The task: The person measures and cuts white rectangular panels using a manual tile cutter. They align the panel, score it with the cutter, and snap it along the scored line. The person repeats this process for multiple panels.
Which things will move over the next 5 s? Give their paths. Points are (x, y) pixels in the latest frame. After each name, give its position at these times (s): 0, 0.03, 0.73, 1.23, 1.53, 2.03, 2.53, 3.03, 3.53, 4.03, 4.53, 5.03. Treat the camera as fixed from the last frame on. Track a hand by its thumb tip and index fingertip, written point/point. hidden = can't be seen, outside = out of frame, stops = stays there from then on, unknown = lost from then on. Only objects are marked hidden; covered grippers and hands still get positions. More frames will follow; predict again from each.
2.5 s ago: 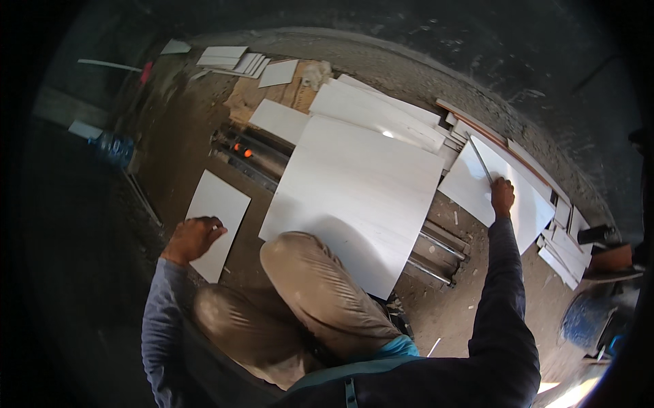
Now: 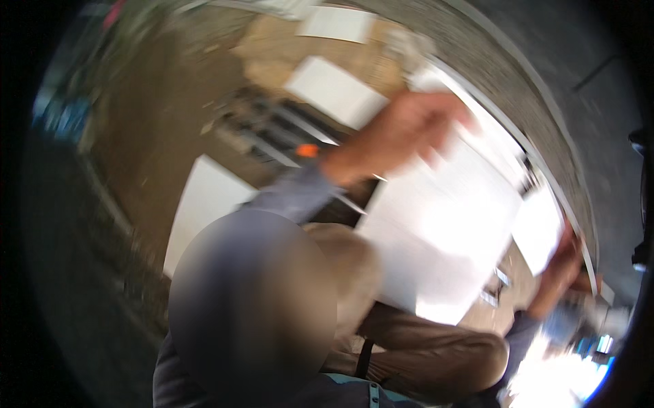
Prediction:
long metal measuring strip: (536, 158) (531, 157) (480, 208) (460, 182) (444, 140) (430, 143) (433, 145) (431, 143) (473, 23) (473, 113) (459, 157) (442, 146)
left hand: (480, 157)/(481, 160) (482, 150)/(485, 148) (456, 194)/(457, 180) (424, 147)/(413, 147) (408, 117)/(395, 119) (423, 116)/(405, 122) (415, 107)/(399, 114) (406, 119)/(399, 121) (454, 33)/(446, 25) (455, 74)/(451, 74) (429, 139)/(416, 133) (406, 125)/(402, 123)
right hand: (566, 238)/(573, 229) (556, 237)/(563, 229) (511, 261)/(507, 255) (518, 237)/(516, 230) (512, 204)/(514, 200) (504, 205)/(505, 200) (503, 207)/(506, 206) (508, 206)/(510, 206) (521, 215)/(516, 206) (501, 211)/(497, 190) (513, 208)/(507, 201) (512, 201)/(511, 202)

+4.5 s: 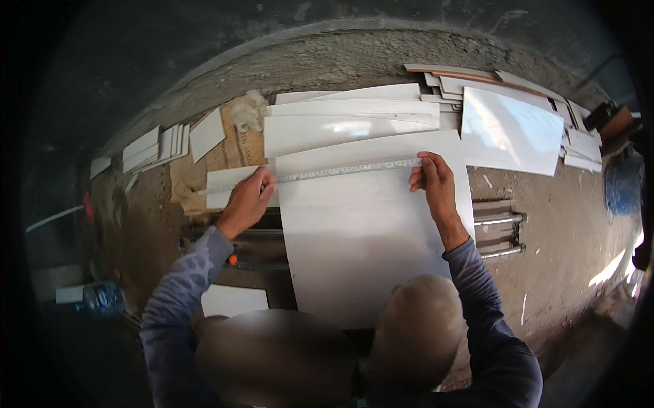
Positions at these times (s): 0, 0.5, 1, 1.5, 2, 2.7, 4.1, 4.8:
long metal measuring strip: (312, 174) (316, 168) (313, 163) (303, 159) stops
left hand: (276, 186)/(270, 188) (277, 179)/(278, 178) (279, 173)/(281, 175) (280, 165)/(283, 165) stops
right hand: (428, 156)/(418, 154) (436, 145)/(438, 146) (442, 139)/(445, 141) (428, 135)/(433, 137) (425, 137)/(430, 139) (425, 137)/(431, 140) (425, 137)/(431, 142) (425, 144)/(431, 148)

